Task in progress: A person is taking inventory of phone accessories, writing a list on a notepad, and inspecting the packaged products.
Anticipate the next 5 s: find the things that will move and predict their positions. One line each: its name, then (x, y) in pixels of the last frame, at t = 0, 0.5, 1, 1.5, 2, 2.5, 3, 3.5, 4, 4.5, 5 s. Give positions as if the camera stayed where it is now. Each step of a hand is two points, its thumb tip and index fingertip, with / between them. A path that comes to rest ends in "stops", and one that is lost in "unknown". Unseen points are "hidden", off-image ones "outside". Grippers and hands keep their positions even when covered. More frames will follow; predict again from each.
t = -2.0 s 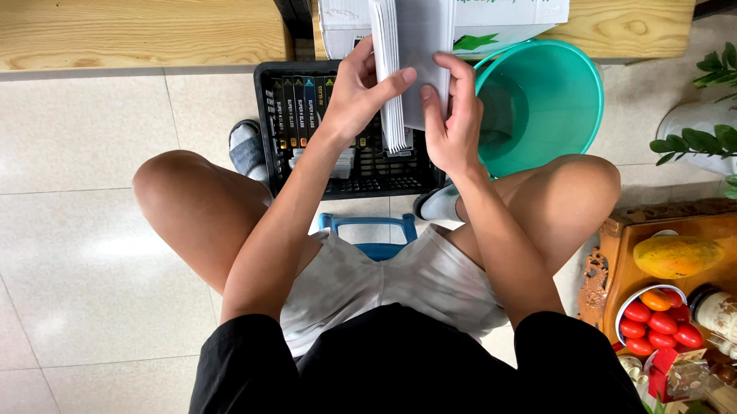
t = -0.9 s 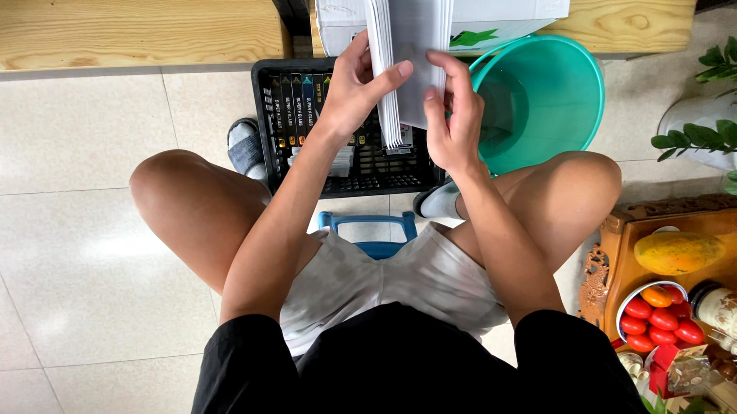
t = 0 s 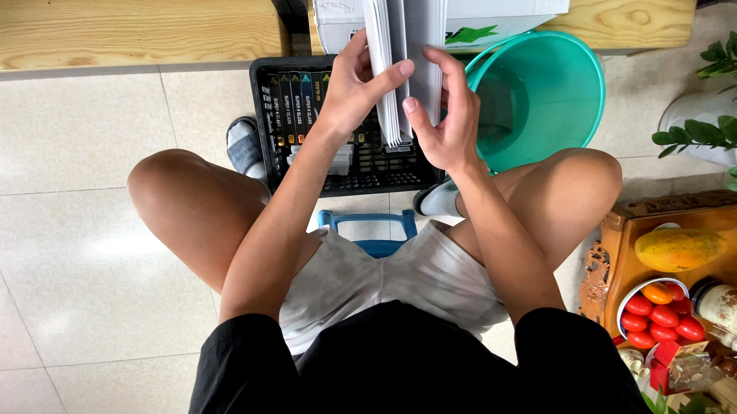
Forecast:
right hand: (411, 99)/(429, 54) (425, 88)/(434, 57) (400, 106)/(422, 61) (426, 89)/(432, 61) (398, 107)/(417, 63) (416, 93)/(421, 70) (404, 102)/(414, 70) (410, 98)/(416, 73) (400, 107)/(409, 73) (408, 102)/(412, 73) (402, 108)/(413, 71)

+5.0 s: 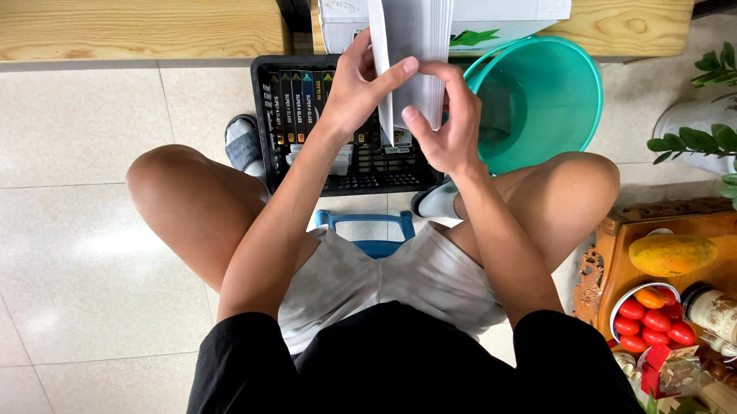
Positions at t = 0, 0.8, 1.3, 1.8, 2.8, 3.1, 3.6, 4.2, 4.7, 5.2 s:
stack of white screen protector sleeves: (411, 62) (388, 55) (404, 68) (358, 63) (294, 110) (287, 103) stops
left hand: (414, 63)/(405, 38) (421, 69)/(386, 45) (444, 122)/(413, 31) (406, 82)/(344, 42) (404, 118)/(369, 62) (409, 121)/(394, 82) (419, 105)/(415, 87) (436, 110)/(433, 98) (442, 115)/(439, 103) (432, 110)/(429, 97)
right hand: (408, 107)/(419, 71) (389, 112)/(408, 76) (440, 71)/(387, 70) (404, 122)/(410, 60) (297, 134)/(309, 142) (294, 126)/(302, 133) (379, 36)/(381, 38) outside outside outside

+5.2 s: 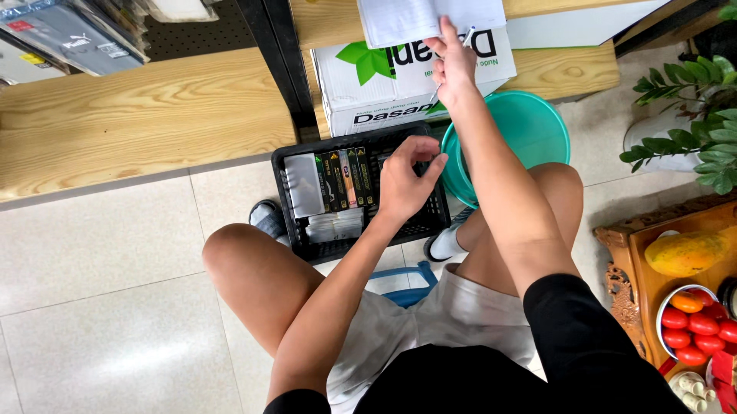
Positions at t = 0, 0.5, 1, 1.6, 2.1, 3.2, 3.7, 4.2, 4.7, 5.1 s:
blue and white pen: (458, 55) (558, 123) (582, 291) (564, 226) (550, 240) (550, 250) stops
open lined notebook: (430, 18) (498, 68) (555, 209) (536, 210) (534, 200) (532, 196) stops
left hand: (440, 156)/(434, 148) (393, 108)/(427, 108) (504, 233)/(501, 214) (509, 232)/(500, 213) (513, 225)/(506, 212) (501, 225)/(500, 210) stops
right hand: (444, 22)/(434, 36) (523, 107)/(534, 114) (545, 280)/(546, 291) (599, 218)/(538, 203) (517, 211)/(520, 208) (514, 214)/(518, 216) stops

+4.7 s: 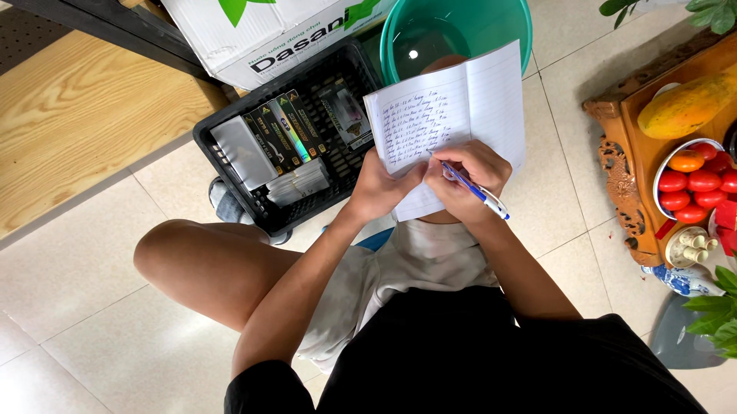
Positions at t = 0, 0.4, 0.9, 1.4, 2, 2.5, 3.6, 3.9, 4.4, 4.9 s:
blue and white pen: (472, 189) (478, 189) (479, 188) (476, 187) (480, 188) (516, 178) (428, 149) (436, 109) outside outside
open lined notebook: (447, 130) (446, 129) (447, 129) (447, 129) (446, 129) (439, 137) (426, 147) (433, 129) outside outside
left hand: (434, 164)/(427, 148) (431, 165)/(428, 146) (428, 166)/(425, 143) (430, 165)/(426, 145) (430, 163)/(424, 146) (424, 167)/(419, 151) (395, 169)/(385, 143) (387, 155)/(388, 129) (347, 129)/(338, 115) (355, 144)/(336, 119)
right hand: (432, 152)/(436, 155) (434, 152)/(441, 155) (437, 150)/(443, 155) (440, 150)/(444, 155) (444, 152)/(446, 154) (480, 146)/(494, 154) (409, 223)/(420, 178) (444, 154)/(439, 134) outside outside

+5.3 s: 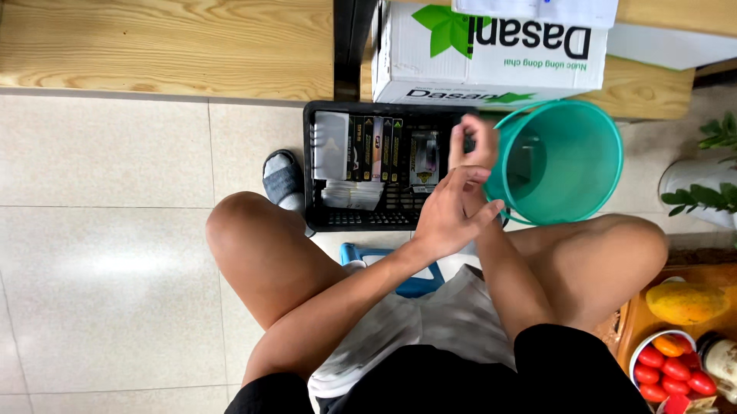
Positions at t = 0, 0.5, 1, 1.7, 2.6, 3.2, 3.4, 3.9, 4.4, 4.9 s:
small screen protector box with white flap: (425, 158) (426, 152) (429, 152) (496, 159) (495, 153) (464, 151) (465, 165) (442, 159) (444, 173) (440, 187)
left hand: (498, 203)/(485, 174) (504, 233)/(499, 217) (490, 196)/(486, 165) (476, 178)/(471, 108) (494, 175)/(473, 103) (488, 172)/(465, 109) (480, 177)/(475, 124) (480, 207)/(442, 116) (470, 217)/(447, 129) (472, 217)/(446, 149)
right hand: (455, 124)/(465, 117) (421, 175)/(443, 160) (443, 171)/(453, 158) (508, 178)/(518, 142) (480, 163)/(528, 138) (517, 176)/(503, 145) (481, 161)/(486, 151) (458, 191)/(461, 144) (486, 208)/(466, 169) (373, 153)/(369, 156)

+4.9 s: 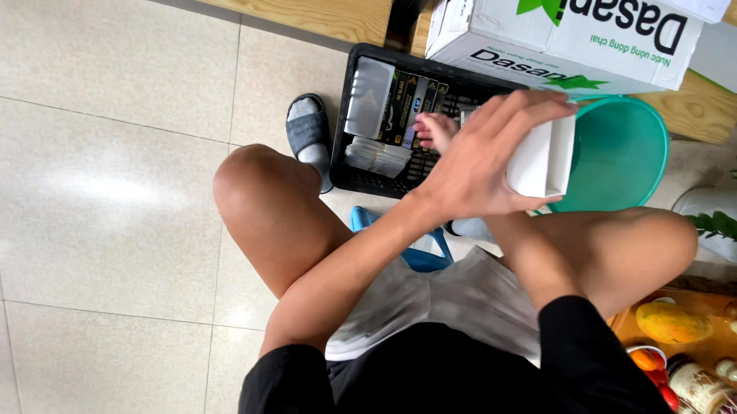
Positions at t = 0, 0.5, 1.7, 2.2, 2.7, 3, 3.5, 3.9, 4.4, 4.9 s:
stack of white screen protector sleeves: (368, 98) (368, 100) (545, 92) (644, 129) (672, 126) (662, 129) (671, 164) (647, 160) (623, 119) hidden
small screen protector box with white flap: (541, 155) (550, 156) (545, 112) (551, 144) (563, 156) (571, 150) (580, 156) (594, 151) (609, 119) (612, 115)
left hand: (562, 195)/(565, 112) (574, 199)/(570, 103) (561, 158)/(555, 56) (545, 177)/(585, 105) (563, 182)/(590, 117) (590, 171)/(591, 101) (590, 195)/(619, 123) (600, 194)/(629, 100) (623, 170)/(625, 64) (605, 131)/(599, 47)
right hand: (423, 115)/(416, 119) (364, 97)/(380, 107) (517, 113)/(523, 112) (634, 116)/(639, 117) (658, 111)/(651, 120) (632, 122)/(639, 124) (610, 200)/(705, 112) (592, 194)/(643, 121) (601, 190)/(656, 111) (592, 147)/(653, 137)

